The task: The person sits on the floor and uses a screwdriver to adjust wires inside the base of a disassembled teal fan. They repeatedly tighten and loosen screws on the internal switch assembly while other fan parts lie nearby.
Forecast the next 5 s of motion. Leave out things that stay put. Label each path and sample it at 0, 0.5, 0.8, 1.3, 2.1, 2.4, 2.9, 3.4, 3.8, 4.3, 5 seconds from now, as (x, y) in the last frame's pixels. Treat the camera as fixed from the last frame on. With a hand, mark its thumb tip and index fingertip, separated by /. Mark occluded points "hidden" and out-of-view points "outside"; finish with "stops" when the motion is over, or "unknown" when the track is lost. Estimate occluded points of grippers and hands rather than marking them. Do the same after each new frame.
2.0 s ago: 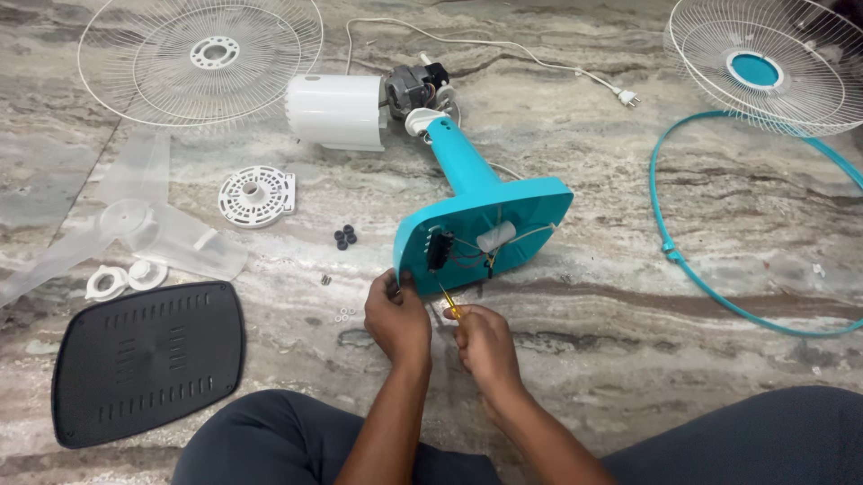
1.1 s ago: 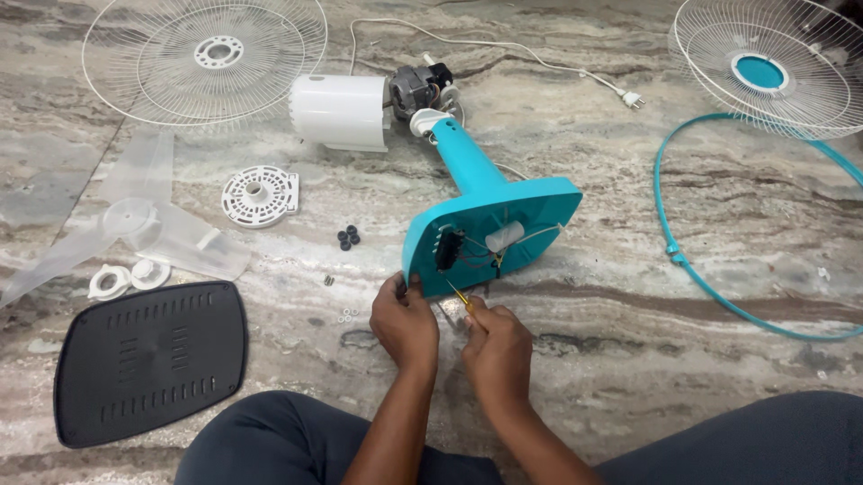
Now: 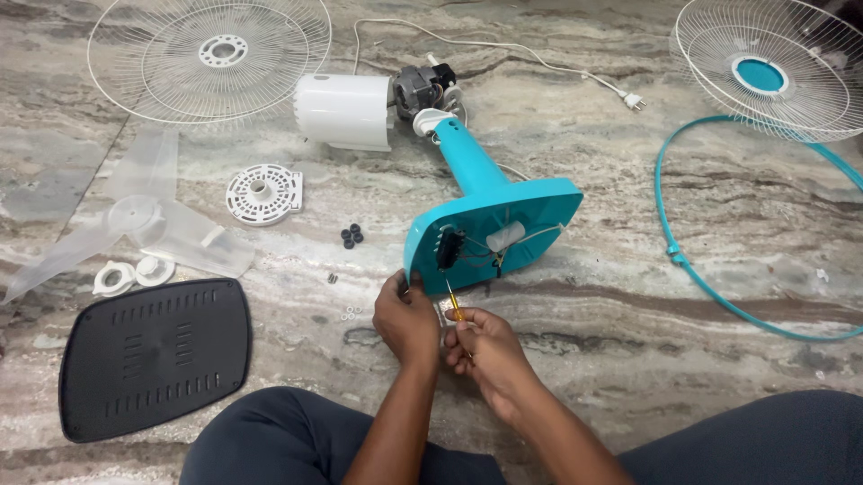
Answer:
yellow-handled screwdriver: (457, 313) (470, 309) (470, 305) (475, 303) (476, 304) (478, 303) (484, 303) (470, 303) stops
left hand: (414, 273)/(408, 273) (416, 284)/(410, 271) (416, 282)/(410, 271) (422, 287)/(418, 273) (421, 287)/(415, 273) (421, 286)/(415, 275) (419, 283)/(412, 272) (416, 283)/(408, 272) (418, 282)/(411, 273) (417, 282)/(405, 271) (417, 277)/(442, 283)
right hand: (457, 324)/(444, 320) (471, 324)/(471, 311) (464, 310)/(463, 301) (471, 304)/(471, 293) (487, 304)/(473, 299) (480, 304)/(477, 297) (475, 306)/(491, 292) (479, 306)/(464, 318) (474, 311)/(475, 305) (485, 311)/(472, 302) (481, 310)/(475, 299)

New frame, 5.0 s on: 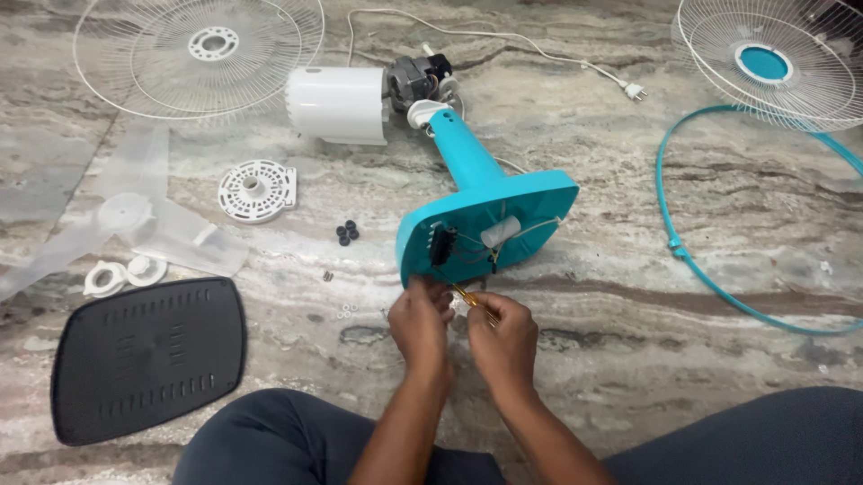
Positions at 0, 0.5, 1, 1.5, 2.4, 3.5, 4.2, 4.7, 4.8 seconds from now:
left hand: (413, 274)/(439, 280) (420, 272)/(434, 267) (415, 275)/(431, 259) (412, 268)/(431, 255) (408, 271)/(432, 256) (421, 279)/(443, 270) (417, 278)/(438, 263) stops
right hand: (478, 308)/(472, 296) (468, 305)/(475, 290) (472, 302)/(470, 295) (465, 310)/(467, 291) (468, 309)/(466, 296) (478, 320)/(476, 296) (478, 328)/(476, 325) (468, 324)/(463, 337) (469, 325)/(463, 333)

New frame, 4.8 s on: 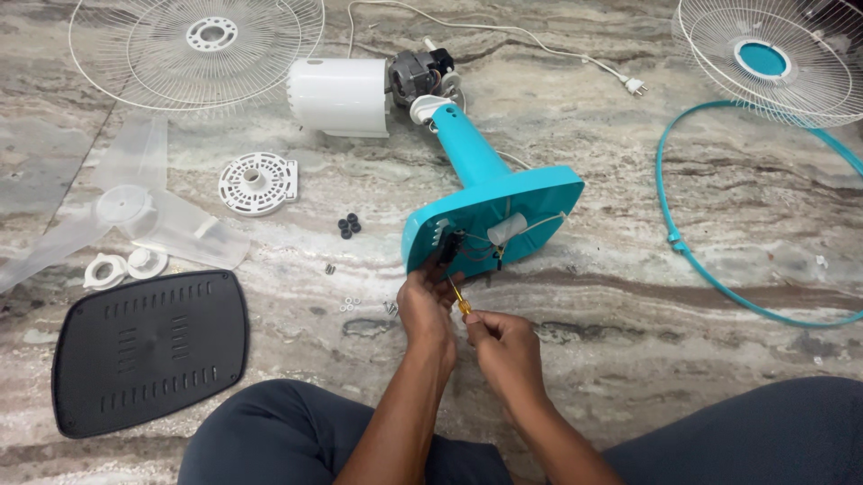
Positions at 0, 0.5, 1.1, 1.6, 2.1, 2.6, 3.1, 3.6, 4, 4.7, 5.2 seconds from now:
left hand: (420, 271)/(439, 252) (456, 287)/(441, 256) (453, 287)/(438, 257) (456, 288)/(440, 258) (448, 282)/(438, 259) (442, 289)/(434, 259) (448, 278)/(434, 257) (447, 276)/(433, 257) (445, 281)/(433, 257) stops
right hand: (470, 318)/(464, 326) (471, 316)/(468, 316) (458, 316)/(449, 327) (457, 317)/(460, 317) (468, 308)/(460, 335) (458, 330)/(461, 329) (454, 327)/(458, 325) (464, 322)/(464, 326) (455, 326)/(465, 322) (457, 328)/(465, 323) (467, 316)/(454, 318)

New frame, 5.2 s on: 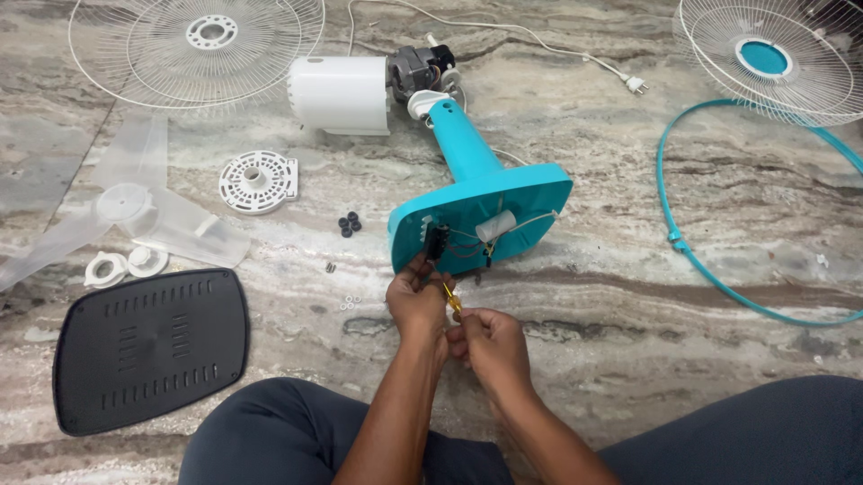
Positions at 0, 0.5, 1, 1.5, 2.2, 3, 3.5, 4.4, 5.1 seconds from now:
right hand: (465, 314)/(452, 316) (459, 314)/(467, 310) (461, 314)/(458, 316) (453, 315)/(456, 314) (455, 313)/(453, 316) (447, 318)/(456, 308) (447, 313)/(458, 298) (457, 315)/(446, 317) (446, 318)/(461, 298)

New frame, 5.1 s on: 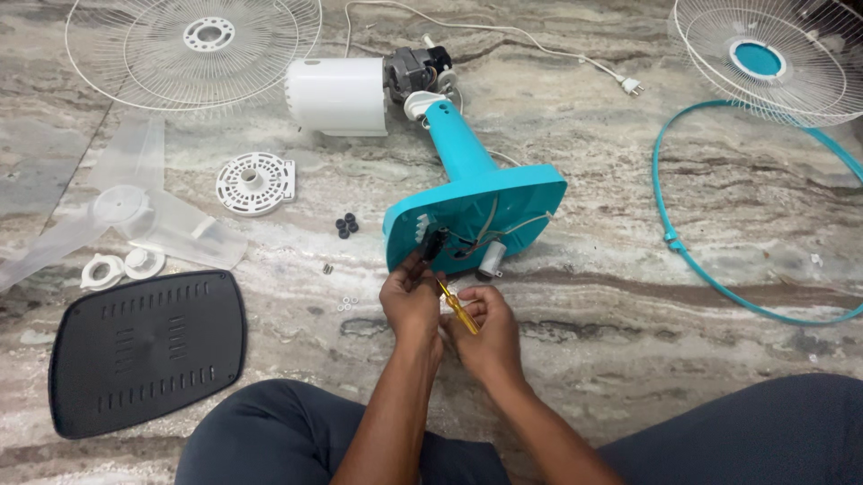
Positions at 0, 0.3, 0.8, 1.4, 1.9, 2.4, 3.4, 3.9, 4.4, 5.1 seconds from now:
yellow-handled screwdriver: (454, 303) (447, 301) (443, 303) (444, 304) (446, 301) (487, 294) (468, 289) (464, 288) (463, 282) (499, 291)
black push-button switch assembly: (433, 244) (433, 243) (434, 244) (432, 243) (433, 243) (434, 273) (440, 290) (440, 287) (439, 282) (446, 288)
left hand: (430, 275)/(421, 254) (429, 274)/(421, 254) (431, 278)/(423, 253) (427, 275)/(422, 253) (428, 271)/(423, 254) (420, 277)/(419, 263) (423, 280)/(420, 269) (424, 281)/(424, 271) (420, 278)/(420, 284) (426, 279)/(429, 286)
right hand: (444, 317)/(459, 297) (454, 311)/(439, 312) (443, 313)/(436, 297) (440, 326)/(448, 305) (438, 320)/(447, 300) (475, 308)/(482, 289) (451, 302)/(457, 295) (449, 302)/(456, 296) (448, 299)/(457, 290) (489, 298)/(495, 301)

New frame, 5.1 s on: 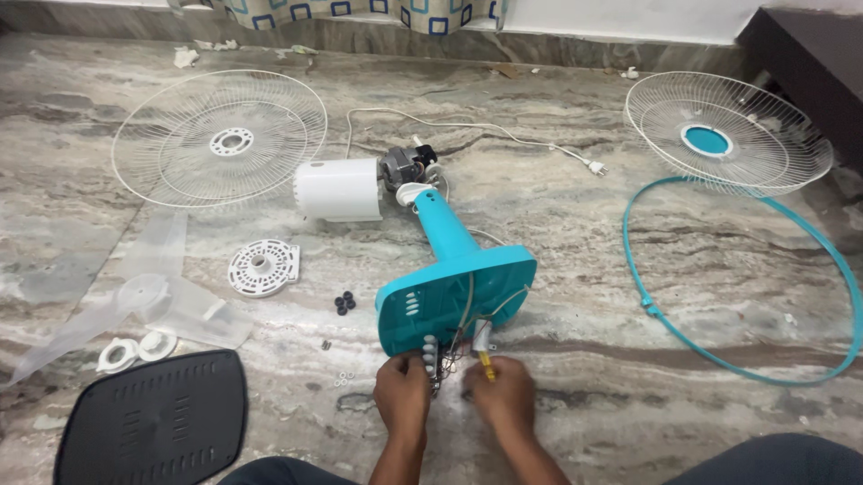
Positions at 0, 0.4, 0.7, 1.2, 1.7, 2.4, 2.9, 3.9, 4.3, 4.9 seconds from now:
yellow-handled screwdriver: (485, 361) (582, 328) (575, 325) (571, 320) (555, 329) (484, 390) (488, 375) (494, 368) (528, 357) (586, 347)
left hand: (413, 353)/(417, 359) (424, 346)/(423, 356) (422, 352)/(418, 352) (424, 351)/(417, 349) (417, 351)/(409, 352) (420, 393)/(410, 387) (439, 403)/(434, 406) (433, 397)/(431, 398) (432, 388)/(419, 385) (421, 382)/(409, 378)
right hand: (476, 369)/(482, 371) (564, 333)/(565, 330) (560, 336)/(561, 334) (553, 331)/(556, 328) (537, 349)/(533, 347) (480, 409)/(488, 401) (460, 397)/(466, 383) (469, 393)/(474, 380) (500, 373)/(505, 365) (549, 357)/(559, 350)

